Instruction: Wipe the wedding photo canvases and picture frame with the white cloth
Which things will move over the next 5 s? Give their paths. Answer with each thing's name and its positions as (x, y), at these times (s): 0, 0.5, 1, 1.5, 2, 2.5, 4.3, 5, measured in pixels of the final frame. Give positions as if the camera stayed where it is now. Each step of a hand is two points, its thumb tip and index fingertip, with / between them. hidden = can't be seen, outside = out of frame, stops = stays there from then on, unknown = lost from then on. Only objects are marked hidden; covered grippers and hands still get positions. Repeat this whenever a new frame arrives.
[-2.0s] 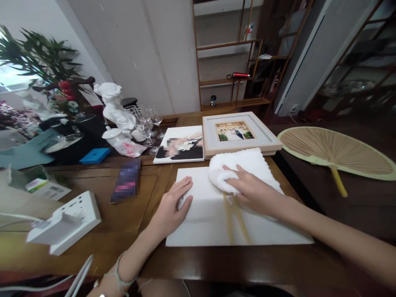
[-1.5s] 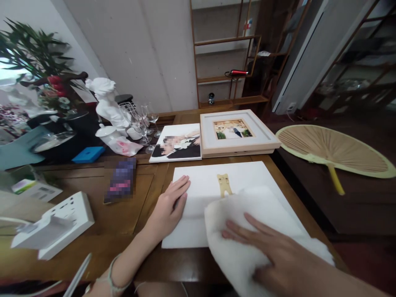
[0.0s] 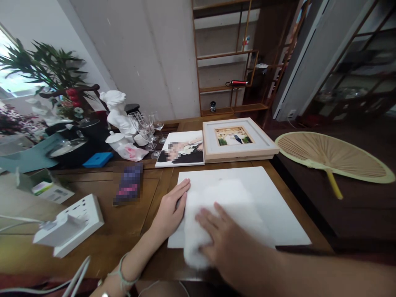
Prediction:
white fluffy cloth: (223, 221) (221, 183) (213, 235) (207, 163) (230, 171) (271, 168) (280, 220) (270, 228)
left hand: (188, 194)/(194, 184) (188, 193)/(195, 185) (183, 194)/(194, 186) (197, 206)/(201, 195) (197, 206)/(199, 195) (196, 204)/(199, 191) unknown
right hand: (204, 255)/(202, 250) (216, 199)/(202, 195) (223, 273)/(214, 277) (211, 178)/(201, 179) (228, 179)/(218, 181) (282, 180)/(270, 183) (312, 248)/(283, 240) (288, 263)/(266, 270)

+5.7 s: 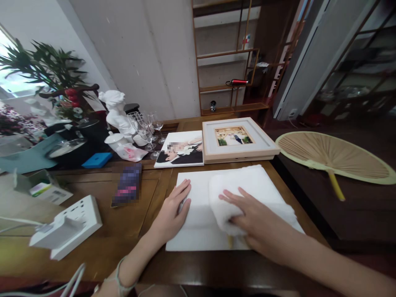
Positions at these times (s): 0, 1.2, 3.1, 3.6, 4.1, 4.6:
white fluffy cloth: (249, 200) (226, 242) (233, 219) (202, 176) (262, 179) (318, 206)
left hand: (191, 200)/(195, 185) (189, 199)/(195, 186) (190, 201)/(196, 190) stops
right hand: (249, 233)/(228, 225) (209, 281)/(200, 274) (240, 245)/(235, 251) (194, 188)/(189, 189) (256, 182)/(245, 181) (345, 224)/(336, 227)

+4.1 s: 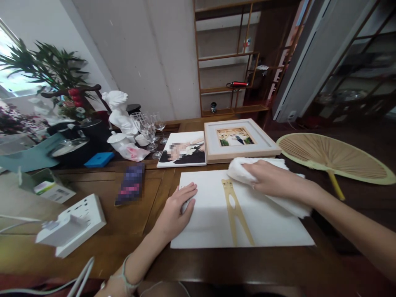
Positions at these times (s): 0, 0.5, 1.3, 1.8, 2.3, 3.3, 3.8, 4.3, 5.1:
white fluffy cloth: (265, 178) (321, 203) (289, 221) (264, 179) (300, 238) (298, 236) (262, 175) (285, 223) (260, 236)
right hand: (259, 181)/(248, 180) (347, 220)/(338, 223) (301, 256)/(296, 264) (257, 200)/(254, 201) (306, 281)/outside (314, 282)/(304, 284) (257, 192)/(246, 189) (312, 253)/(282, 240) (250, 269)/(223, 253)

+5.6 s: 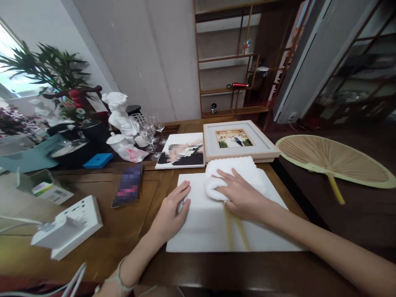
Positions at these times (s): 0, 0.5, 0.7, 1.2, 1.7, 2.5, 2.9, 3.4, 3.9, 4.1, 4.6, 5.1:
white fluffy cloth: (233, 178) (233, 233) (222, 185) (230, 240) (228, 187) (234, 188) (195, 172) (258, 177) (262, 178) (261, 178) (289, 234) (262, 175)
right hand: (232, 200)/(214, 193) (234, 271)/(216, 262) (229, 215)/(208, 207) (209, 284)/(198, 260) (223, 212)/(209, 203) (249, 209)/(227, 203) (185, 187)/(179, 187) (251, 181)/(241, 179) (270, 194)/(256, 194) (263, 201)/(250, 199) (303, 274)/(288, 279) (259, 195)/(248, 191)

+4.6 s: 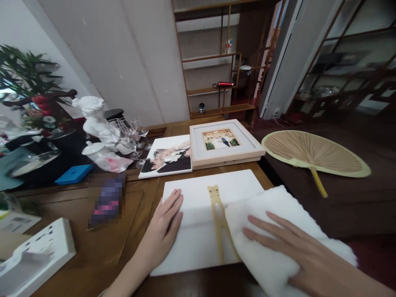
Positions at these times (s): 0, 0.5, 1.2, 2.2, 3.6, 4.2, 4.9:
white fluffy cloth: (278, 238) (249, 176) (257, 199) (241, 193) (238, 237) (218, 190) (220, 225)
right hand: (295, 281)/(280, 289) (248, 198)/(237, 195) (256, 224)/(240, 215) (225, 197)/(226, 204) (218, 278)/(214, 266) (212, 220)/(199, 212) (211, 256)/(202, 251)

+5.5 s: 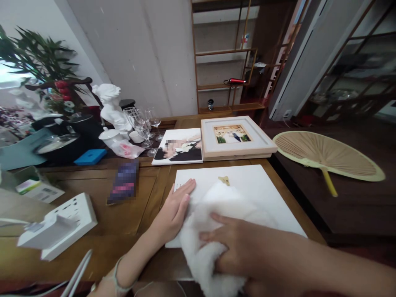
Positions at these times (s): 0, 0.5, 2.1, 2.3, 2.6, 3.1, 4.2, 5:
white fluffy cloth: (220, 231) (215, 173) hidden (295, 232) (261, 182) (271, 230) (242, 227) (243, 235)
right hand: (238, 280)/(220, 288) (204, 174)/(201, 177) unknown

